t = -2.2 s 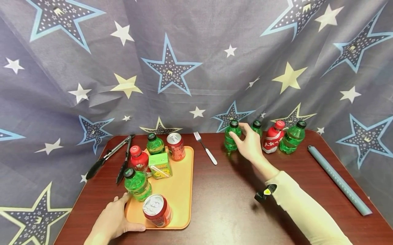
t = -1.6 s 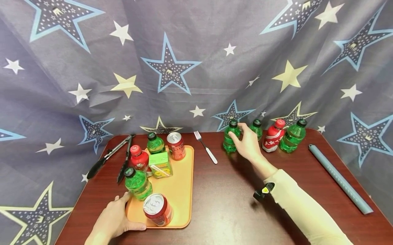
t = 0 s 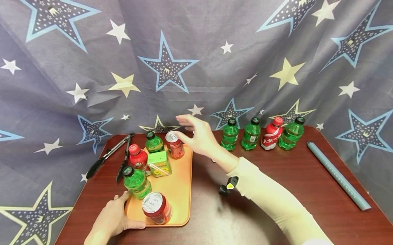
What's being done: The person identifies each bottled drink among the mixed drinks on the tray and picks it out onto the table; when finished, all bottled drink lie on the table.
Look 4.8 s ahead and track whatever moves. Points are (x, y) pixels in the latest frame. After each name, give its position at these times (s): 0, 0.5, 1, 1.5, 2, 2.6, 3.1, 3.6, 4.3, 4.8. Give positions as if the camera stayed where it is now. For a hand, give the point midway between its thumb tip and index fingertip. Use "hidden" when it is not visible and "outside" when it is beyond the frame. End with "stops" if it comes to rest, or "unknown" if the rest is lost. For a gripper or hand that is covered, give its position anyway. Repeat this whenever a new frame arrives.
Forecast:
red drink bottle with red cap: (138, 159) (138, 159) (138, 159) (137, 157) (137, 157) (135, 150) (136, 139) (158, 135) (201, 133) (224, 134)
right hand: (172, 125) (142, 140) (129, 148) (129, 151) (129, 155) (125, 145) (126, 134) (148, 127) (195, 125) (219, 127)

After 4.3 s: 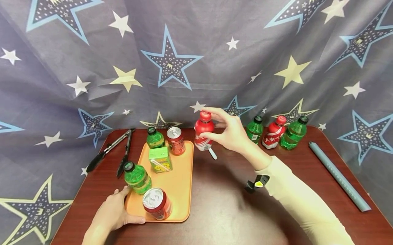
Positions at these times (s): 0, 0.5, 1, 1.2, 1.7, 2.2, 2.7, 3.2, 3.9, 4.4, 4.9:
red drink bottle with red cap: (204, 131) (227, 133) (238, 139) (240, 140) (240, 145) (235, 145) stops
right hand: (198, 122) (222, 125) (234, 130) (237, 132) (236, 137) (232, 137) (230, 140) (230, 141) (231, 139) (232, 129) (217, 118)

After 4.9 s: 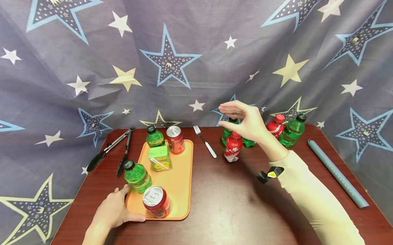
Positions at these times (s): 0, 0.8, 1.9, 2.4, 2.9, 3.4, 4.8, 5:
green soda bottle with black cap: (155, 139) (155, 139) (155, 138) (155, 138) (154, 137) (153, 133) (189, 107) (201, 107)
right hand: (215, 116) (163, 120) (145, 132) (145, 136) (147, 139) (144, 131) (180, 102) (191, 100)

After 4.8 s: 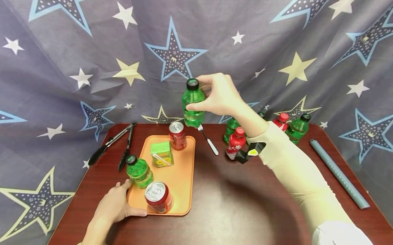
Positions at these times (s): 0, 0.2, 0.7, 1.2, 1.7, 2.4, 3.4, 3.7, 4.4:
green soda bottle with black cap: (193, 103) (205, 104) (235, 99) (260, 107) (269, 120) (265, 138) (260, 144) stops
right hand: (185, 98) (196, 97) (230, 92) (256, 100) (266, 114) (261, 132) (257, 137) stops

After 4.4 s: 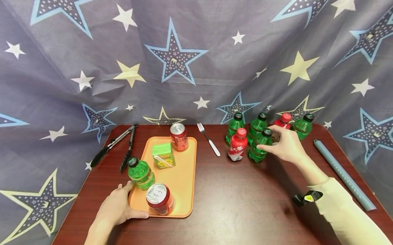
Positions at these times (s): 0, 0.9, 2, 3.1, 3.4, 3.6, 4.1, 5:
green soda bottle with black cap: (141, 173) (141, 173) (141, 173) (141, 173) (141, 173) (140, 173) (140, 173) (150, 162)
right hand: (257, 140) (259, 128) (205, 121) (145, 161) (138, 167) (135, 168) (133, 169) (143, 160)

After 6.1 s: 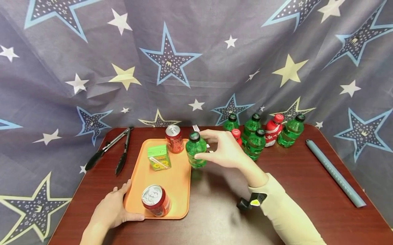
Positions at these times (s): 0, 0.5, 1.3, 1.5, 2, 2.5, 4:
green soda bottle with black cap: (196, 150) (216, 149) (248, 147) (255, 146) (268, 145) (277, 146) (279, 148)
right hand: (191, 146) (213, 146) (245, 144) (253, 143) (267, 141) (275, 141) (279, 143)

